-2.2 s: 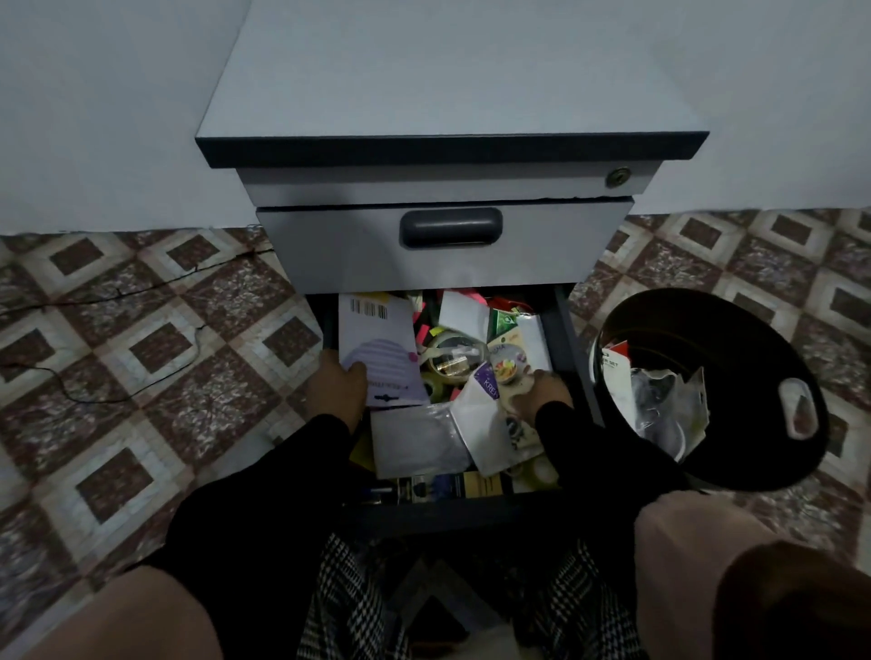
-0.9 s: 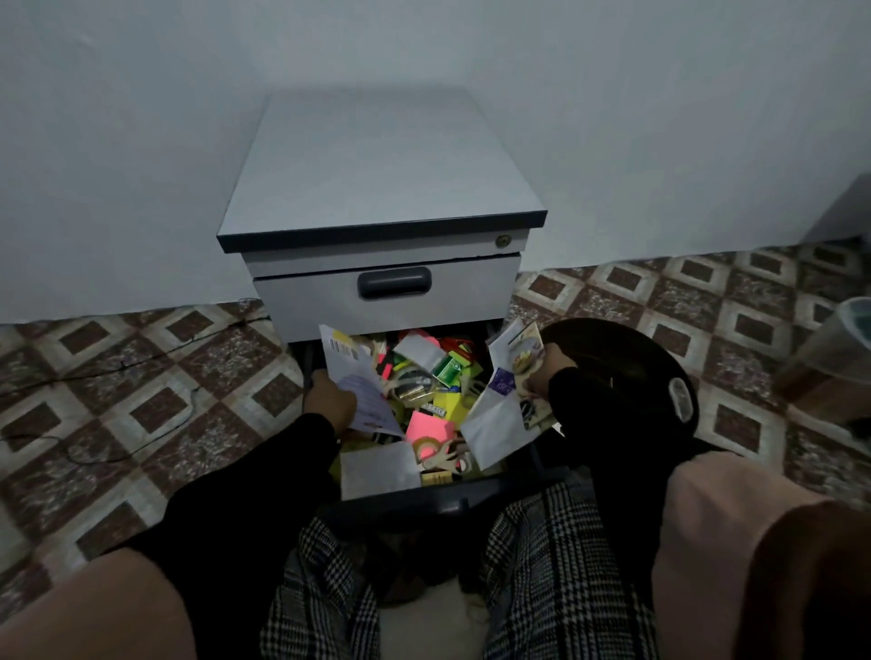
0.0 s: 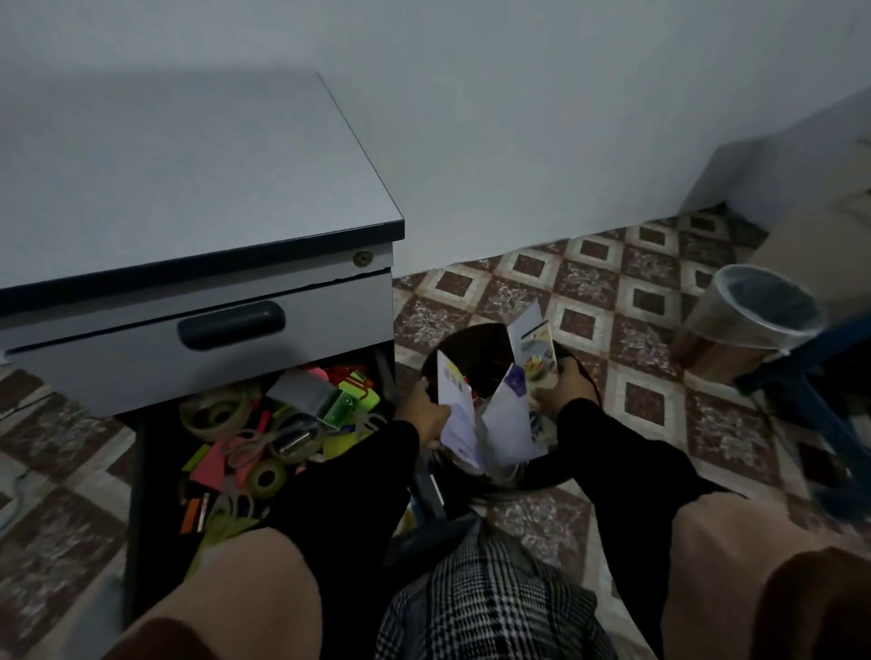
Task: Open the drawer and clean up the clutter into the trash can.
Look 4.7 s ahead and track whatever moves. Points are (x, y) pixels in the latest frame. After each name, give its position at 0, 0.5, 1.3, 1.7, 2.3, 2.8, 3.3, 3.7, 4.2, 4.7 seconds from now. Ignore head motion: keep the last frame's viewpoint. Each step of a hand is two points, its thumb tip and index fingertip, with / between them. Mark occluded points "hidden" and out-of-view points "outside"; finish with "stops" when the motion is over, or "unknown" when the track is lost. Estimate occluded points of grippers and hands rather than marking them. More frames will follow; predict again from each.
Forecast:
bunch of empty packaging with purple label: (523, 388) (493, 425) (493, 425) (493, 425) (493, 425) (493, 425) (493, 425) (493, 425) (493, 425) hidden
translucent white plastic wrapper: (256, 549) (256, 549) (256, 549) (272, 555) (220, 478) (220, 474) (214, 478) (276, 448) (433, 404) (467, 436)
clear wrapper with green label: (313, 397) (313, 397) (313, 397) (313, 397) (313, 397) (311, 398) (335, 402) (402, 381) (526, 378) (490, 421)
left hand: (445, 406)/(431, 383) (366, 413)/(362, 395) (229, 540)/(225, 509) (243, 557)/(225, 505) (192, 484)/(183, 469) (189, 483)/(183, 463) (190, 485)/(184, 464) (261, 452)/(251, 429) (421, 399)/(410, 377) (388, 410)/(372, 392)
right hand: (534, 381)/(555, 371) (455, 387)/(469, 374) (335, 491)/(339, 467) (345, 495)/(344, 477) (330, 455)/(299, 409) (320, 454)/(296, 415) (348, 431)/(337, 405) (410, 409)/(413, 368) (538, 389)/(560, 374) (496, 391)/(514, 381)

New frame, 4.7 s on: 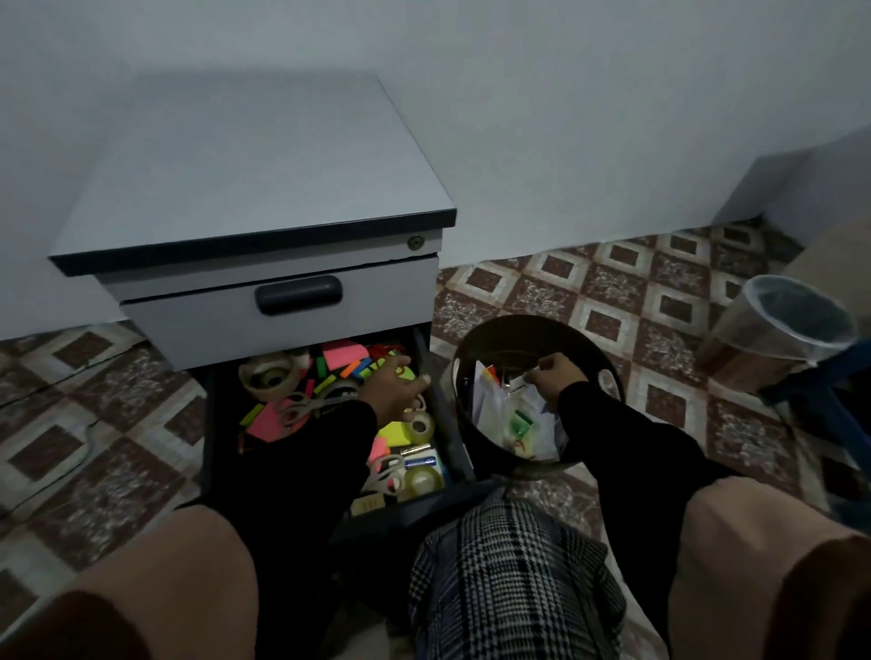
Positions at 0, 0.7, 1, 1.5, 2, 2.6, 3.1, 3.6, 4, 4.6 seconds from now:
blue and yellow narrow package: (365, 505) (365, 505) (365, 505) (365, 505) (365, 505) (338, 519) (376, 459) (518, 372) (525, 411) (525, 411)
left hand: (427, 380)/(412, 365) (274, 461)/(270, 450) (281, 481)/(274, 470) (288, 498)/(281, 499) (262, 438)/(265, 425) (258, 442)/(218, 408) (267, 434)/(238, 396) (455, 412)/(439, 376) (468, 422)/(451, 384) (305, 448)/(301, 411)
right hand: (525, 371)/(542, 365) (396, 434)/(402, 428) (408, 450)/(418, 436) (401, 447)/(402, 434) (361, 498)/(369, 483) (360, 500)/(364, 479) (392, 459)/(396, 442) (525, 398)/(541, 393) (539, 389)/(562, 384) (399, 407)/(407, 399)

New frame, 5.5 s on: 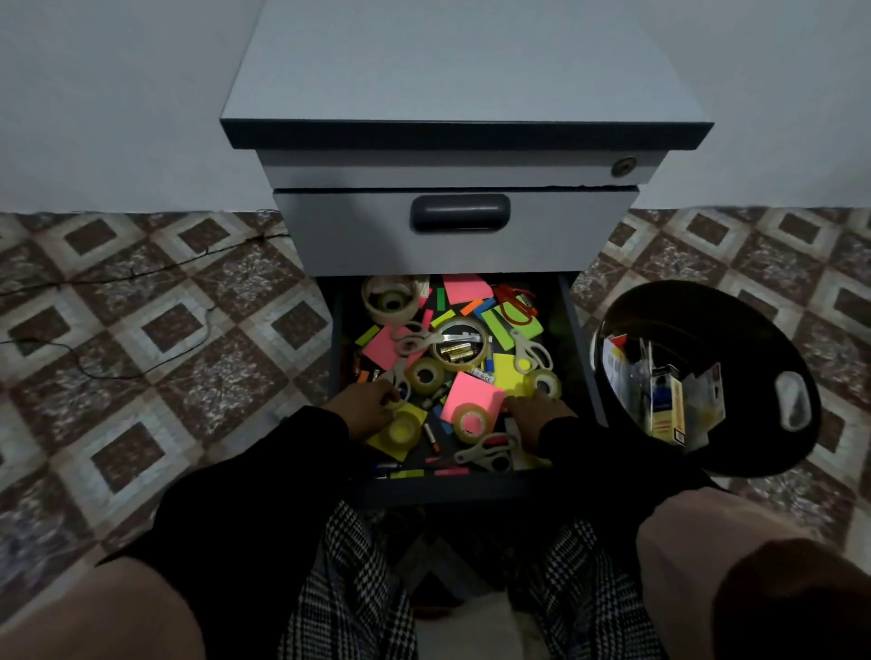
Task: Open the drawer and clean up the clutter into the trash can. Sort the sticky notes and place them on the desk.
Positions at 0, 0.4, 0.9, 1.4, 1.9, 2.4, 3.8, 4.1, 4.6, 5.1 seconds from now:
cream sticky note pad: (529, 439) (526, 439) (461, 381) (396, 362) (364, 344) (361, 345) (387, 352) (414, 320) (483, 112) (507, 67)
cream sticky note pad: hidden hidden hidden hidden (420, 292) hidden (460, 341) (514, 327) (625, 115) (597, 66)
left hand: (391, 409)/(393, 390) (392, 407)/(394, 390) (422, 385)/(417, 385) (382, 350)/(377, 348) (349, 331)/(346, 332) (346, 329)/(344, 339) (372, 337)/(364, 334) (379, 331)/(393, 317) (437, 101)/(441, 97) (515, 86)/(502, 67)
right hand: (518, 420)/(507, 397) (525, 405)/(518, 396) (493, 401)/(488, 385) (456, 394)/(457, 390) (432, 331)/(429, 300) (413, 317)/(414, 290) (472, 353)/(468, 350) (535, 341)/(542, 337) (657, 146)/(660, 147) (620, 90)/(614, 75)

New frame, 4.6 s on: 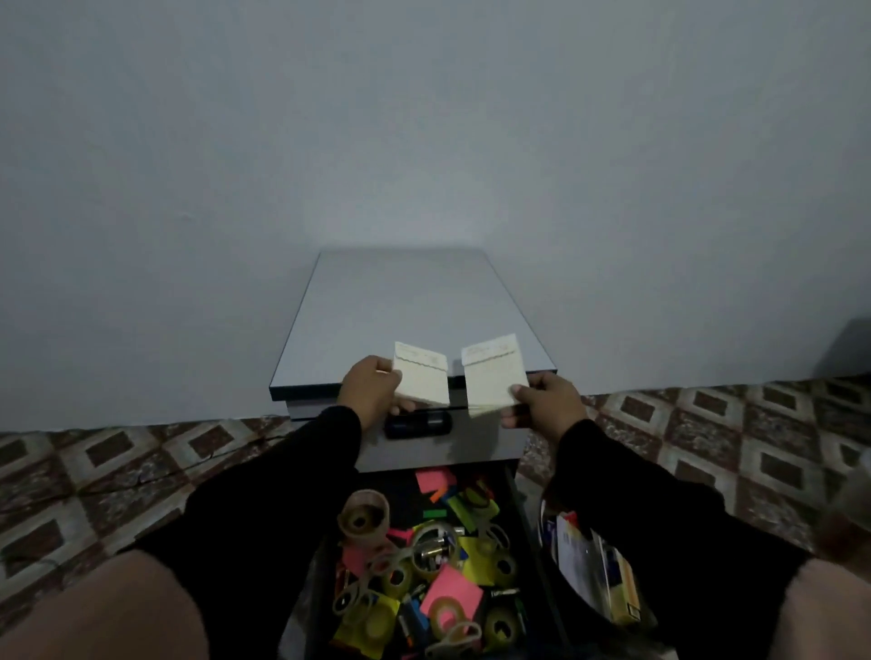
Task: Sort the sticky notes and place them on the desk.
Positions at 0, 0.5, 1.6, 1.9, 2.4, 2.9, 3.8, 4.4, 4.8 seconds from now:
cream sticky note pad: (421, 374) (437, 342) (454, 305) stops
cream sticky note pad: (495, 374) (490, 337) (493, 303) stops
left hand: (393, 374)/(396, 370) (440, 355)/(435, 341) (457, 319)/(448, 309) (457, 331)/(441, 302) (394, 425)/(395, 409) (374, 541)/(368, 519) (348, 585)/(343, 582) (363, 617)/(359, 588) (372, 611)/(372, 579)
right hand: (514, 390)/(516, 391) (502, 351)/(500, 341) (491, 319)/(494, 313) (485, 333)/(495, 310) (487, 390)/(485, 377) (471, 524)/(470, 507) (486, 567)/(477, 535) (487, 554)/(482, 529) (484, 560)/(472, 532)

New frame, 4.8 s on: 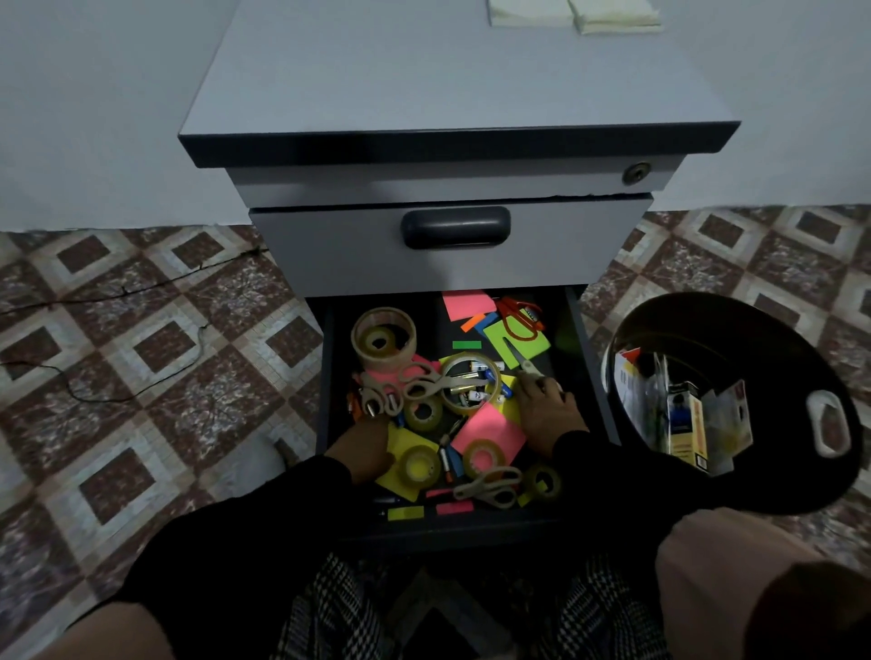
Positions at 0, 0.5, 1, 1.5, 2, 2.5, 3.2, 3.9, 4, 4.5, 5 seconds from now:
yellow and green sticky note pad: (407, 461) (402, 450) (397, 435) (386, 397) (409, 381) (413, 328) (467, 49) (532, 12) (526, 18) (525, 11) (531, 2)
yellow and green sticky note pad: (509, 401) (509, 401) (509, 426) (512, 390) (523, 363) (617, 310) (710, 37) (592, 10) (598, 13) outside outside
left hand: (392, 452)/(391, 416) (391, 424)/(386, 418) (381, 406)/(378, 396) (364, 398)/(366, 367) (378, 393)/(397, 371) (386, 334)/(377, 318) (440, 77)/outside (524, 41)/outside (527, 50)/(523, 7) (520, 44)/(522, 8) (542, 53)/outside
right hand: (527, 405)/(514, 373) (530, 409)/(514, 373) (512, 440)/(515, 388) (521, 387)/(526, 378) (546, 385)/(546, 365) (641, 291)/(622, 289) outside (581, 8)/(599, 10) (595, 17)/(604, 14) (585, 13)/(597, 18) (571, 30)/outside

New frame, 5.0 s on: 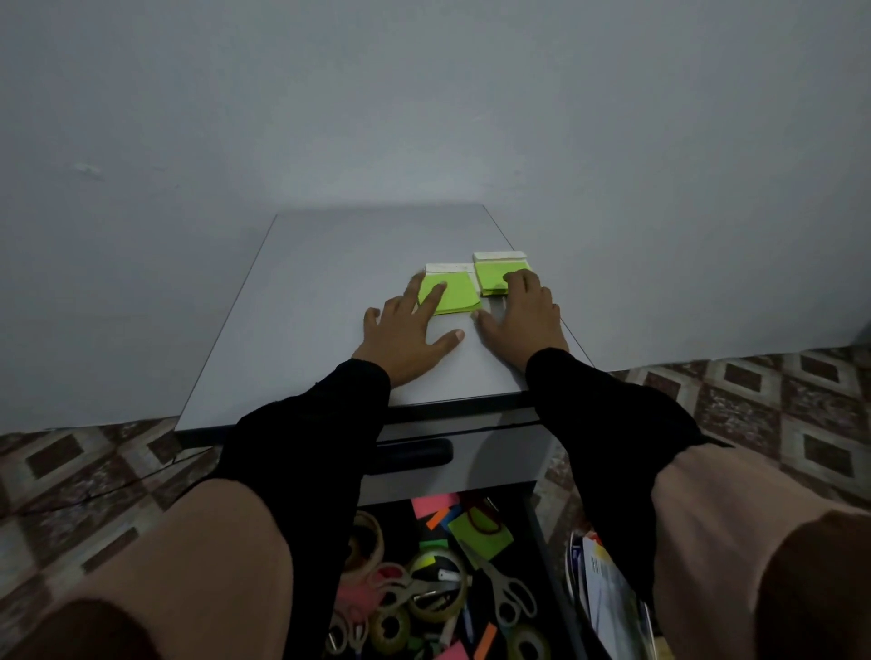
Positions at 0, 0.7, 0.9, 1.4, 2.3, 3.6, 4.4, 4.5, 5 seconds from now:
pink sticky note pad: (453, 653) (453, 653) (453, 653) (453, 653) outside outside (338, 603) stops
green sticky note pad: (480, 533) (480, 533) (480, 533) (480, 533) (480, 533) (480, 533) (480, 533) (476, 535) (467, 573)
left hand: (459, 329)/(442, 278) (351, 518)/(346, 485) (355, 598)/(347, 551) outside/(359, 625) outside outside (326, 619)/(320, 603) stops
right hand: (479, 309)/(505, 283) (469, 446)/(477, 415) (473, 538)/(478, 501) (478, 656)/(475, 622) outside/(464, 646) outside (464, 568)/(478, 540) (461, 582)/(473, 547) (480, 589)/(508, 568)

